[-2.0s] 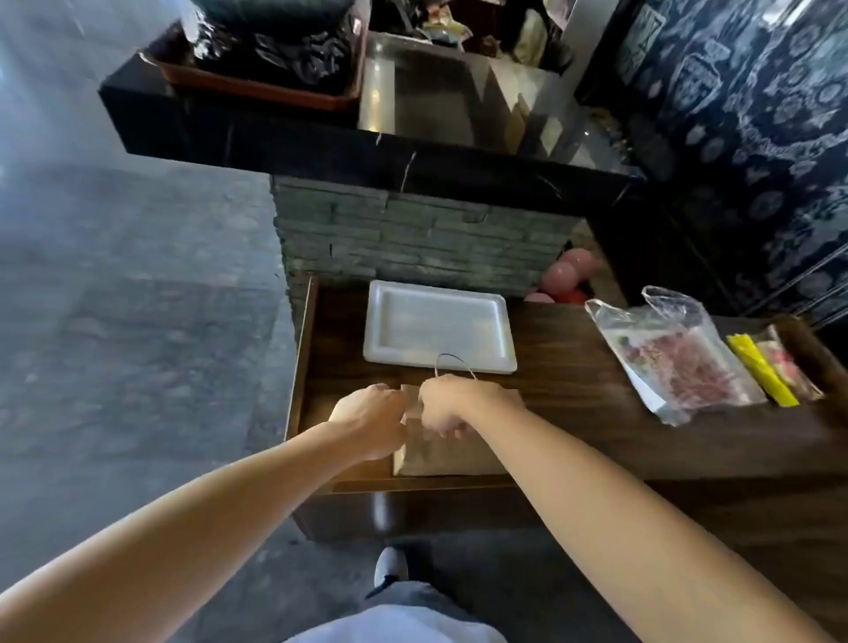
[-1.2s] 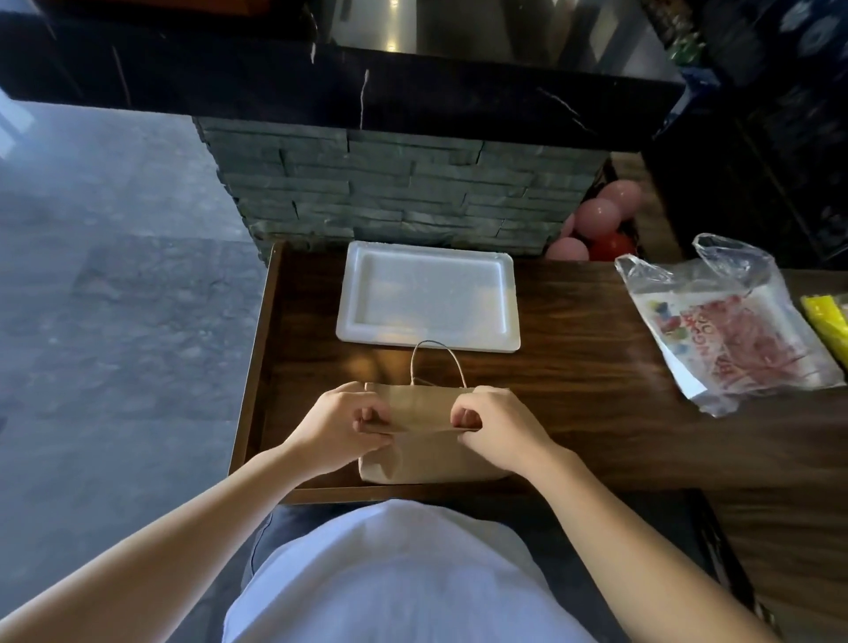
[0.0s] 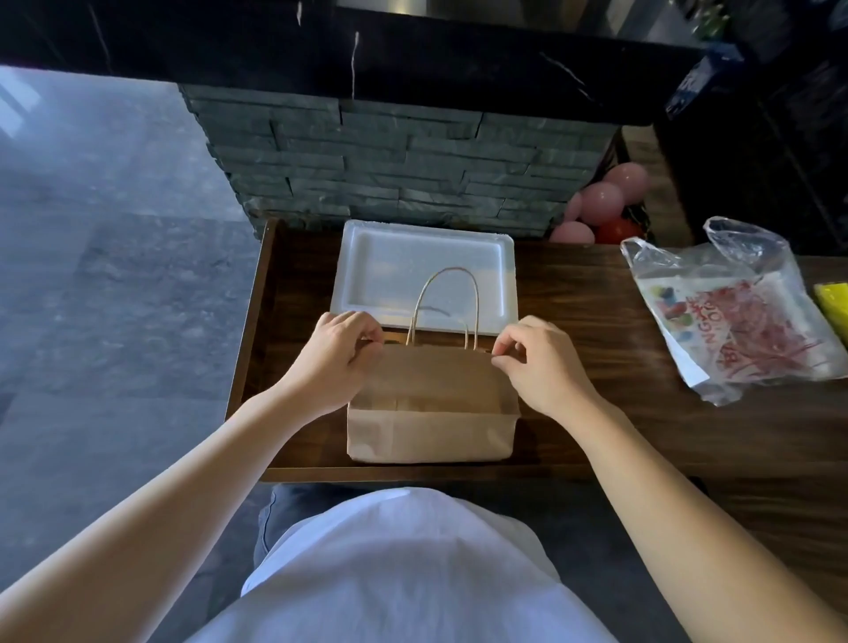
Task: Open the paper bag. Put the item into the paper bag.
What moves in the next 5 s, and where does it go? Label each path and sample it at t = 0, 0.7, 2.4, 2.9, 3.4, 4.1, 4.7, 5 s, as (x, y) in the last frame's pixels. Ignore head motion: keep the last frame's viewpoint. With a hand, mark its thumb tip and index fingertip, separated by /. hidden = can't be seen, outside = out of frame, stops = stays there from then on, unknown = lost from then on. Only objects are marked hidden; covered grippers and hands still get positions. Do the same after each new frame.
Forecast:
brown paper bag: (432, 403) (444, 407) (440, 393) (443, 378) (428, 397) (430, 409) (437, 406) (431, 395)
left hand: (374, 341)/(380, 343) (410, 388)/(415, 404) unknown
right hand: (494, 356)/(497, 358) (516, 403)/(515, 402) (464, 460)/(421, 351) (487, 426)/(487, 394) (454, 409)/(440, 382) (434, 402)/(424, 389) (436, 409)/(425, 382) (437, 376)/(425, 364)

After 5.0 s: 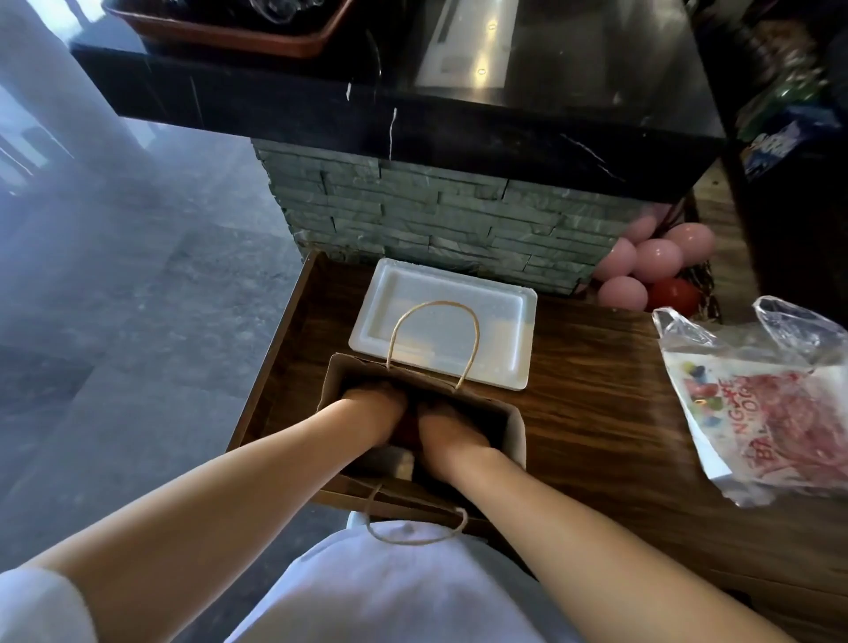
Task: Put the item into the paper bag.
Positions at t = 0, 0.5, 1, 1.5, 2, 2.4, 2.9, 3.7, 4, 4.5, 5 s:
brown paper bag: (420, 437) (430, 427) (442, 420) (435, 421) (439, 423) (437, 425) (433, 422) (436, 423) (436, 427) (433, 455) (428, 455)
red box with white end: (390, 463) (397, 447) (405, 431) (409, 387) (405, 388) (403, 390) (401, 394) hidden hidden (422, 473) (403, 468)
plain red box: (408, 430) (408, 429) (407, 429) (407, 428) (401, 430) (408, 440) (410, 446) (424, 419) (406, 420) (397, 443) (385, 439)
left hand: (393, 416)/(404, 398) (397, 434)/(398, 416) (381, 423)/(391, 411) (390, 389)/(391, 352) (377, 385)/(388, 357) (374, 389)/(387, 358) (372, 397)/(377, 378) (390, 422)/(384, 426) (405, 459)/(406, 462) (455, 486)/(427, 501) (449, 487)/(419, 495)
right hand: (426, 420)/(420, 406) (419, 456)/(408, 427) (431, 456)/(421, 431) (418, 424)/(422, 422) (409, 433)/(417, 417) (427, 426)/(428, 423) (435, 400)/(432, 408) (416, 413)/(414, 418) (434, 423)/(433, 412) (420, 430)/(416, 426) (415, 410)/(410, 412)

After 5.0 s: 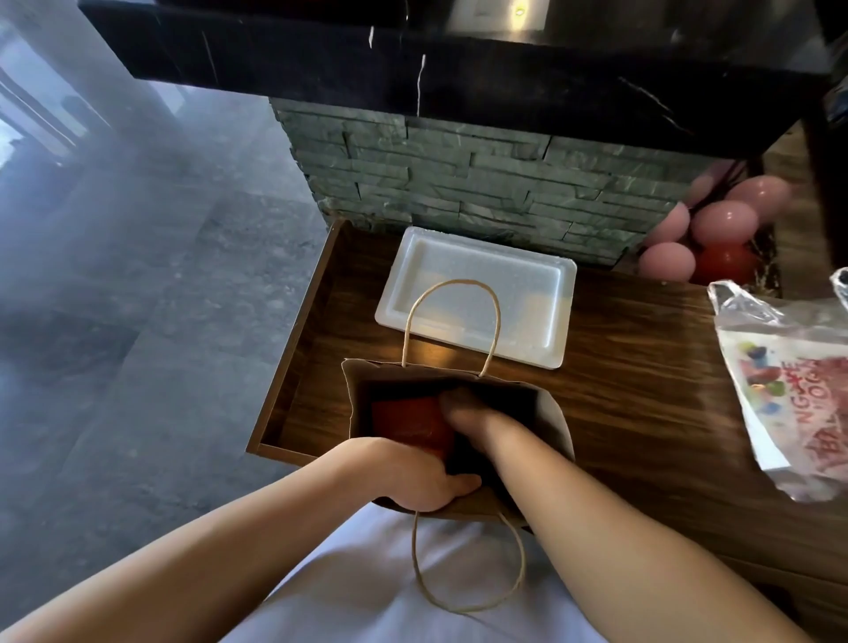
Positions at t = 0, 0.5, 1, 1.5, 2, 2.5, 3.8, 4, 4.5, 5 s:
brown paper bag: (456, 437) (456, 438) (477, 441) (457, 426) (460, 420) (466, 427) (453, 424) (452, 420) (460, 423) (452, 417)
red box with white end: (429, 451) (441, 456) (445, 447) (436, 449) (428, 450) hidden (430, 447) (429, 443) (427, 433) (427, 433)
small round lidded cup: hidden hidden (493, 443) (479, 430) (484, 420) (493, 448) (491, 449) (494, 447) (497, 439) (497, 439)
left hand: (478, 473)/(445, 478) (478, 472)/(450, 483) (432, 477)/(448, 460) (452, 440)/(446, 436) (464, 427)/(464, 435) (478, 401)/(482, 409) (427, 425)/(421, 409) (432, 419)/(420, 404) (384, 341)/(410, 347) (370, 472)/(390, 444)
right hand: (443, 391)/(437, 391) (456, 395)/(451, 399) (487, 418)/(487, 411) (474, 421)/(478, 402) (501, 428)/(507, 413) (485, 436)/(502, 424) (497, 451)/(498, 432) (502, 446)/(500, 428) (604, 412)/(578, 398) (541, 499)/(529, 444)

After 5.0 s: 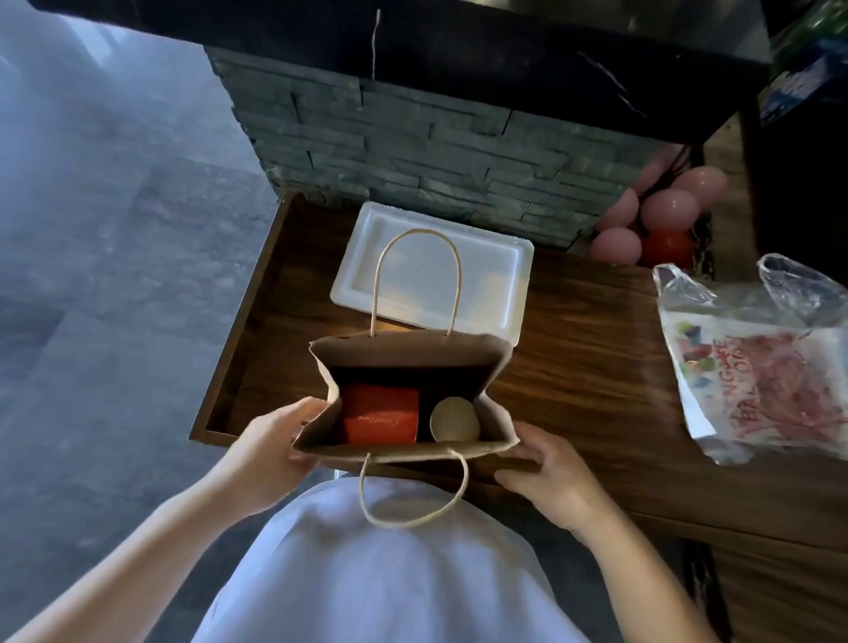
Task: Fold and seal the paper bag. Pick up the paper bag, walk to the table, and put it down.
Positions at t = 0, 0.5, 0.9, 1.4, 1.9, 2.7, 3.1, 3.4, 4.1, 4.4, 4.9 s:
brown paper bag: (408, 398) (409, 400) (408, 401) (410, 422) (410, 415) (410, 414) (406, 413) (408, 415) (417, 398) (360, 422) outside
left hand: (324, 455)/(344, 426) (333, 445)/(345, 402) (333, 371)/(317, 371) (353, 396)/(347, 372) (385, 420)/(395, 411) (390, 417)/(395, 414) (344, 414)/(351, 401) (342, 415)/(347, 399) (361, 398)/(364, 384) (291, 423)/(293, 411) outside
right hand: (495, 475)/(484, 421) (475, 436)/(479, 384) (468, 405)/(493, 402) (469, 409)/(493, 393) (424, 422)/(412, 412) (407, 421)/(403, 414) (444, 421)/(440, 418) (465, 431)/(461, 421) (462, 393)/(460, 383) (416, 384)/(414, 371) outside

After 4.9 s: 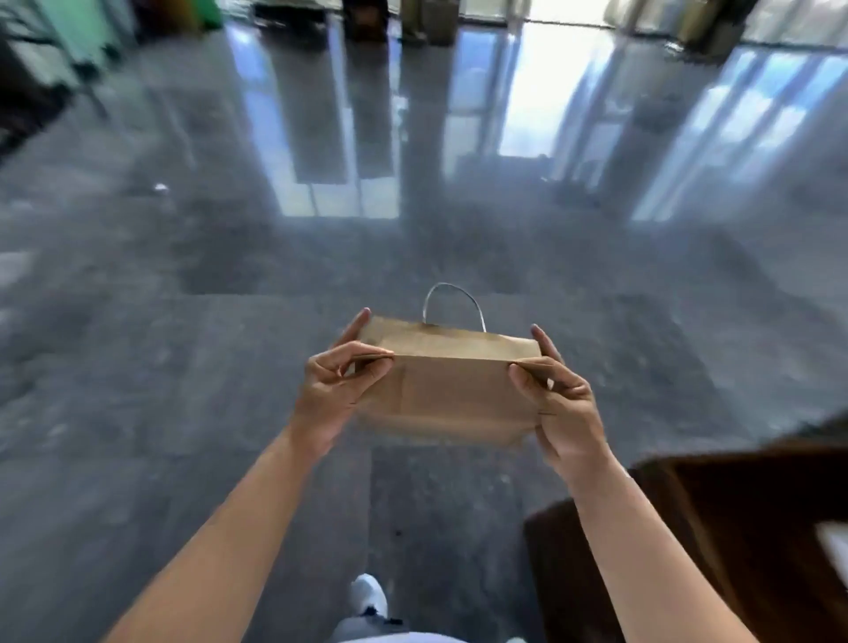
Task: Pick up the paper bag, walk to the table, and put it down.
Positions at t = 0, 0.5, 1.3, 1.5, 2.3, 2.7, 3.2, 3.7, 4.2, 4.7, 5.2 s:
brown paper bag: (448, 381) (32, 362) outside outside outside outside outside outside outside outside outside
left hand: (391, 370)/(395, 360) outside outside outside outside outside outside outside outside outside outside
right hand: (512, 378)/(514, 376) (85, 309)/(87, 310) outside outside outside outside outside outside outside outside outside

